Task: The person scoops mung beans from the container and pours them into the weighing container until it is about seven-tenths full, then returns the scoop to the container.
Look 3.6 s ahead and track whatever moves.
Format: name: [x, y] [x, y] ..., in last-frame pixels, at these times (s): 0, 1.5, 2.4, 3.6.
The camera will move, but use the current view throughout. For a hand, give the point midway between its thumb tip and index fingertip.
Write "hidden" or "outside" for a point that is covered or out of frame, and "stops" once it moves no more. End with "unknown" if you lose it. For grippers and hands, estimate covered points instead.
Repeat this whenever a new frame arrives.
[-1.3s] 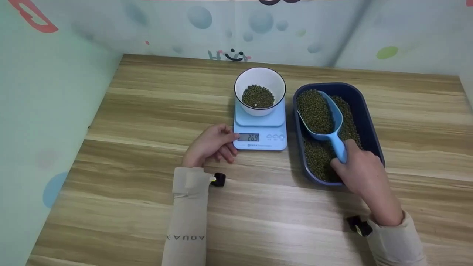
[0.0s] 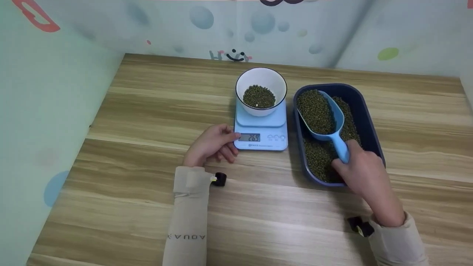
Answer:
light blue plastic scoop: [324, 120] [327, 118] [338, 112] [316, 55]
right hand: [340, 150] [343, 151] [347, 143] [331, 87]

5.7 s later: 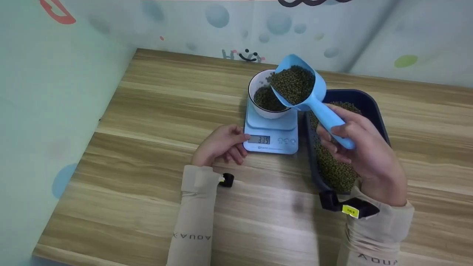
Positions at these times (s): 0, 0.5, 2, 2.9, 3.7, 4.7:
right hand: [321, 115] [320, 116] [318, 112] [314, 113] stops

